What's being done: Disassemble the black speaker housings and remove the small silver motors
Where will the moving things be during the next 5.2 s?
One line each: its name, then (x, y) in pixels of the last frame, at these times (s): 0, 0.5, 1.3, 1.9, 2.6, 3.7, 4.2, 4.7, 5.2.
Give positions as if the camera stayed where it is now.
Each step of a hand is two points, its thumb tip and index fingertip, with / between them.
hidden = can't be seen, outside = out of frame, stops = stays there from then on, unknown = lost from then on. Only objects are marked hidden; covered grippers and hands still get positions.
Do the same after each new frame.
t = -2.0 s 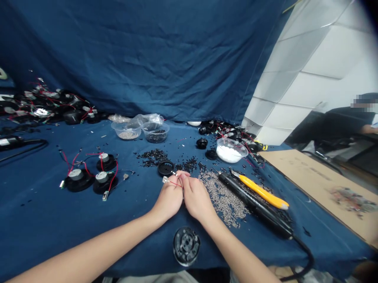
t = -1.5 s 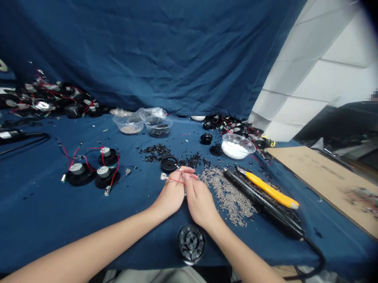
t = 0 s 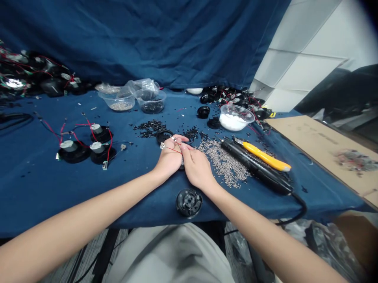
small silver motor with wires: (182, 164) (183, 165) (187, 159) (194, 156) (199, 193) (193, 193) (192, 193) (197, 162) (190, 169)
round black plastic housing: (188, 202) (188, 202) (188, 202) (188, 202) (181, 196) (183, 196) (181, 196) (181, 163) (175, 171)
left hand: (183, 138)/(188, 141) (184, 141)/(190, 144) (186, 143)/(192, 142) (195, 144)/(197, 143) (185, 218)/(195, 190) (185, 218)/(193, 190) (186, 217)/(193, 192) (192, 176)/(189, 152) (193, 183)/(187, 157)
right hand: (182, 145)/(176, 159) (182, 145)/(176, 154) (186, 149)/(185, 159) (195, 151)/(190, 153) (194, 203)/(196, 192) (189, 199)/(193, 195) (189, 199)/(205, 200) (193, 171)/(193, 159) (190, 177)/(185, 159)

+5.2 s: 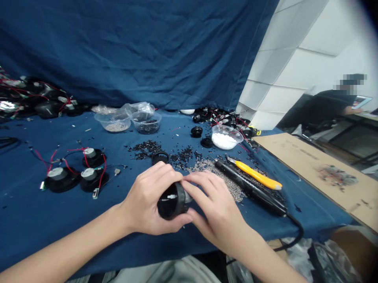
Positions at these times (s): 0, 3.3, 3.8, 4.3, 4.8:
small silver motor with wires: (188, 197) hidden (154, 180) hidden hidden
round black plastic housing: (172, 201) (180, 212) (147, 163) (156, 169) (162, 174)
left hand: (191, 213)/(184, 186) (187, 211)/(191, 193) (163, 166)/(165, 149) (175, 182)/(174, 153) (179, 187)/(177, 159)
right hand: (188, 206)/(182, 187) (178, 209)/(179, 212) (176, 176)/(175, 172) (188, 160)/(186, 162) (196, 151)/(194, 153)

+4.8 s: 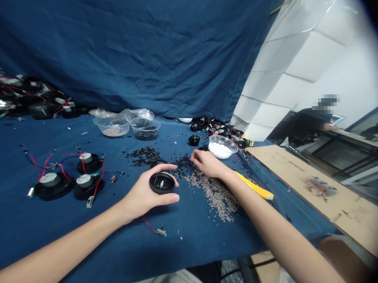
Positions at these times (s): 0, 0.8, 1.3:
round black plastic housing: (162, 183) (171, 186) (165, 186)
left hand: (179, 197)/(176, 168) (184, 203)/(181, 174) (183, 201)/(179, 174)
right hand: (193, 160)/(191, 162) (205, 161)/(203, 161) (205, 162)/(204, 163)

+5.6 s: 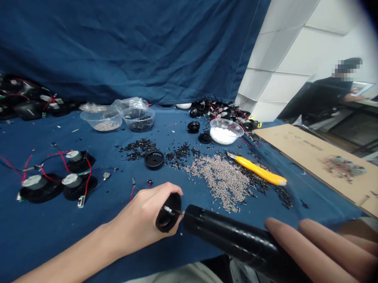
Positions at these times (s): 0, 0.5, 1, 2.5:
round black plastic housing: (169, 212) (168, 213) (161, 194) (163, 198)
black electric screwdriver: hidden hidden (248, 186) (241, 192)
left hand: (171, 211)/(181, 198) (171, 222)/(182, 205) (170, 202)/(170, 185) (176, 217)/(173, 191)

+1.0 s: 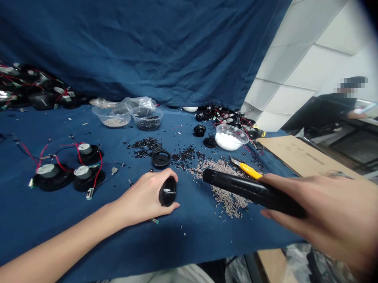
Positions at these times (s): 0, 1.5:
black electric screwdriver: (254, 192) (247, 197)
left hand: (176, 201)/(177, 184) (181, 216)/(180, 190)
right hand: (264, 198)/(260, 183) (262, 205)/(255, 190)

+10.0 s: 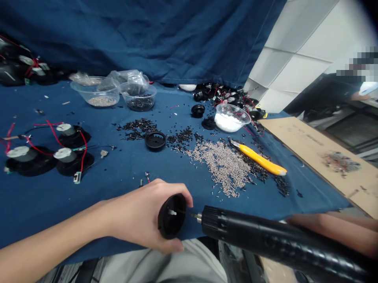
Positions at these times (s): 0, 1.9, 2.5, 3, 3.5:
round black plastic housing: (172, 215) (170, 216) (170, 219) (170, 184) (196, 175)
black electric screwdriver: hidden hidden hidden (244, 175) (261, 188)
left hand: (178, 251)/(188, 213) (168, 245)/(182, 220) (165, 258)/(181, 225) (176, 211)/(187, 157) (189, 185)/(197, 167)

